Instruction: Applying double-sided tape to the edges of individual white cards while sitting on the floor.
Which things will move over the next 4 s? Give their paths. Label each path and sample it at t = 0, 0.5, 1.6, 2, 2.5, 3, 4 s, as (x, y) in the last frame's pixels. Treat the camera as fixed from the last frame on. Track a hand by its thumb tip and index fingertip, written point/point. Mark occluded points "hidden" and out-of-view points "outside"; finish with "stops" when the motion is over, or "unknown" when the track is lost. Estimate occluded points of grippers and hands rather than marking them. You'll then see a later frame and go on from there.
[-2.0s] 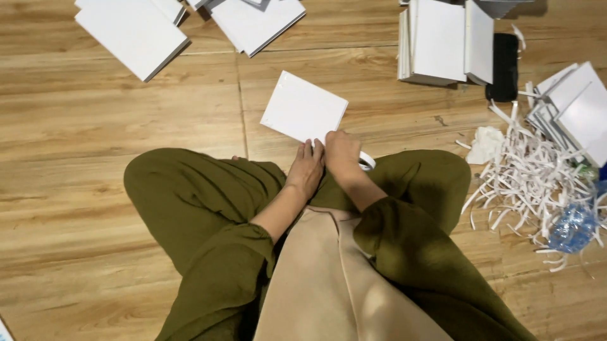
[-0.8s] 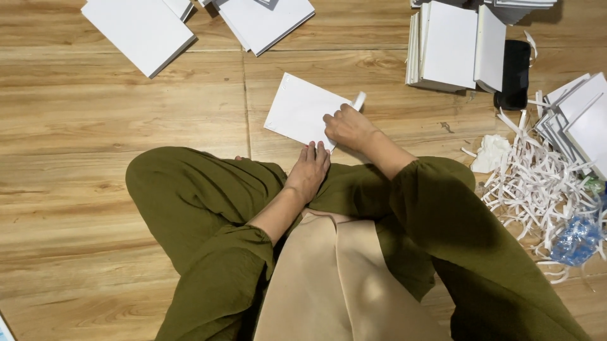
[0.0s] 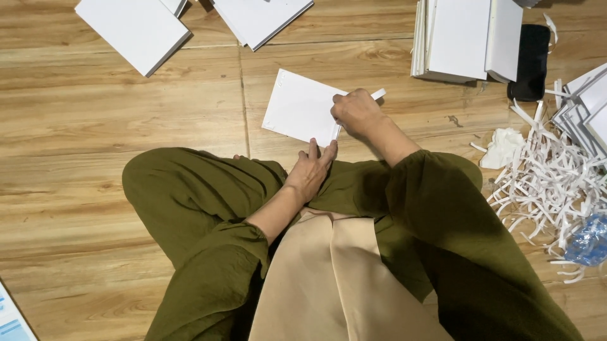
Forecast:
roll of white double-sided tape: (377, 97) (383, 105) (380, 96) (379, 99) (384, 95) (384, 66) (365, 91)
left hand: (315, 171)/(327, 148) (314, 191)/(329, 151) (328, 158)/(335, 138) (328, 155)/(336, 141) (327, 164)/(334, 145) (326, 163)/(334, 142) (327, 163)/(336, 139)
right hand: (341, 121)/(343, 119) (341, 121)/(344, 119) (341, 118)/(342, 115) (340, 119)/(341, 116) (343, 119)/(345, 113) (345, 105)/(348, 99) (350, 96)/(350, 91)

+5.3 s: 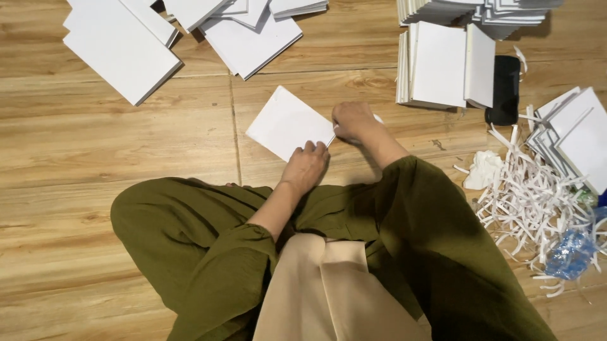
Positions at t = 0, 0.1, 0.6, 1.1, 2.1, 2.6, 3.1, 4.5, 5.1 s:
white card: (289, 126) (295, 123) (288, 127) (290, 124) (286, 124) (286, 124) (286, 124) (324, 123) (324, 123)
roll of white double-sided tape: (376, 121) (357, 151) (365, 144) (364, 127) (372, 136) (371, 128) (357, 161) (354, 163) (352, 173)
left hand: (314, 160)/(323, 151) (313, 161)/(320, 154) (315, 161)/(320, 148) (314, 160)/(313, 149) (310, 158)/(323, 141) (311, 162)/(319, 148) (314, 170)/(323, 142) (534, 134)/(534, 156) (386, 165)/(387, 130)
right hand: (339, 129)/(340, 127) (342, 142)/(343, 139) (329, 137)/(329, 133) (330, 137)/(329, 137) (333, 132)/(331, 132) (331, 136)/(328, 138) (332, 142)/(333, 136) (339, 160)/(338, 155) (343, 145)/(342, 141)

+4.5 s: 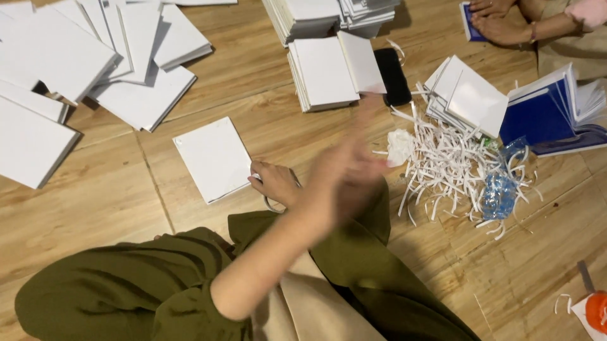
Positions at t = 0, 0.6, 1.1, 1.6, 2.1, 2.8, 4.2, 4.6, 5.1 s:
white card: (214, 159) (214, 159) (214, 159) (214, 159) (214, 159) (214, 159) (216, 174) (209, 189) (206, 186)
roll of white double-sided tape: (280, 194) (281, 204) (282, 213) (298, 200) (298, 206) (288, 211) (295, 210) (304, 192) (250, 219)
left hand: (364, 136)/(377, 151) (291, 190)/(282, 160) (246, 199)/(244, 196) (249, 196)/(243, 197) (251, 196)/(243, 196) (248, 195)/(242, 195) (250, 201)/(242, 199) (252, 196)/(243, 196) (234, 208)/(248, 211)
right hand: (265, 196)/(264, 192) (263, 182)/(262, 178) (257, 194)/(259, 188) (263, 191)/(261, 189) (264, 186)/(265, 186) (258, 195)/(258, 190) (268, 201)/(262, 200) (302, 151)/(304, 145) (274, 174)/(278, 155)

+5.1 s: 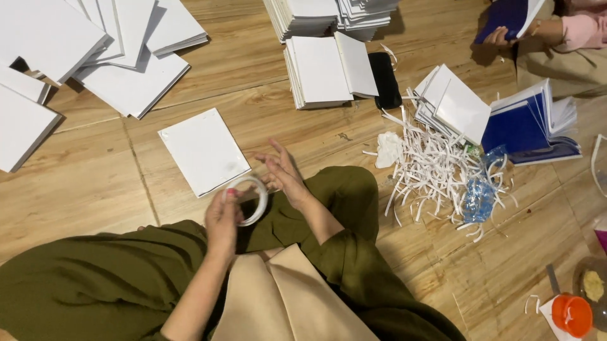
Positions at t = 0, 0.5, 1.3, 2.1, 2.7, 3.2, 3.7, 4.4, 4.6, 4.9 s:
roll of white double-sided tape: (245, 200) (268, 157) (281, 131) stops
left hand: (227, 189)/(241, 193) (223, 205)/(206, 188) (255, 224)/(239, 190) (273, 214)/(238, 170) (290, 247)/(258, 190) (288, 247)/(256, 188) (288, 247)/(257, 189) (286, 247)/(252, 192) stops
right hand: (269, 158)/(272, 140) (282, 151)/(286, 145) (244, 199)/(231, 175) (239, 206)/(231, 193) (235, 226)/(228, 203) (235, 226)/(229, 201) (236, 227)/(227, 204) (232, 230)/(226, 208) (235, 230)/(230, 208) (238, 229)/(233, 206)

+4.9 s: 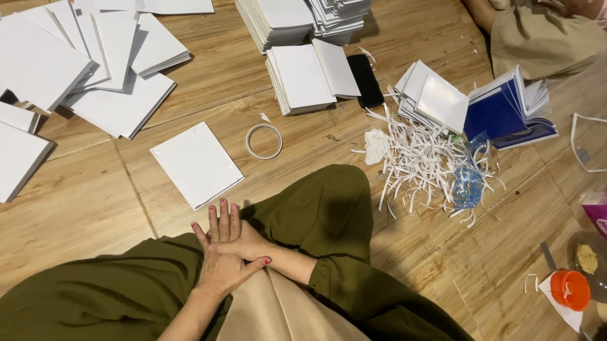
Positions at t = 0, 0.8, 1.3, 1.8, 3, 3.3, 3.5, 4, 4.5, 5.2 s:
white card: (197, 165) (197, 165) (194, 173) (193, 178) (179, 186) (183, 194) (188, 192) stops
roll of white double-sided tape: (264, 141) (264, 141) (264, 141) (264, 141) (264, 141) (264, 141) (264, 141) (265, 175) (221, 218) (239, 221)
left hand: (273, 258)/(233, 207) (272, 260)/(238, 211) (170, 201)/(174, 201) (180, 205)/(179, 208) (134, 207)/(148, 212) (147, 215)/(154, 218) (165, 220)/(153, 219) (173, 226)/(181, 236) (189, 227)/(188, 229) (176, 236)/(172, 234)
right hand: (224, 248)/(217, 226) (217, 250)/(211, 227) (227, 162)/(235, 155) (215, 175)/(229, 164) (234, 197)/(229, 178) (234, 193)/(230, 183) (249, 158)/(257, 145) (255, 169)/(257, 158) (208, 225)/(195, 218) (205, 218)/(207, 215)

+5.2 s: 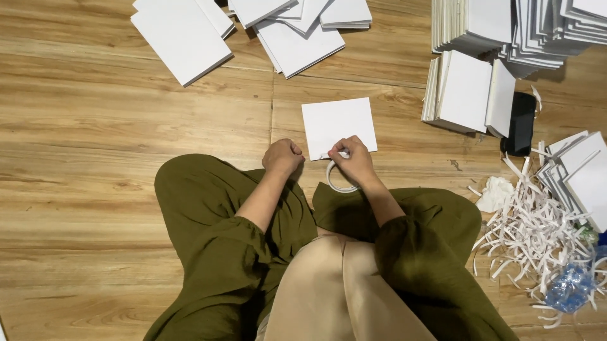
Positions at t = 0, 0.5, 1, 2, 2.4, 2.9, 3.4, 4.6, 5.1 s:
roll of white double-sided tape: (342, 175) (336, 178) (333, 177) (332, 178) (331, 177) (332, 178) (329, 179) (375, 161) (378, 165)
right hand: (332, 156)/(334, 155) (324, 158)/(327, 157) (322, 157)/(325, 157) (322, 156)/(325, 156) (322, 155)/(325, 156) (323, 156)/(325, 157) (322, 159)/(327, 158) (375, 152)/(383, 150) (374, 154)/(383, 150)

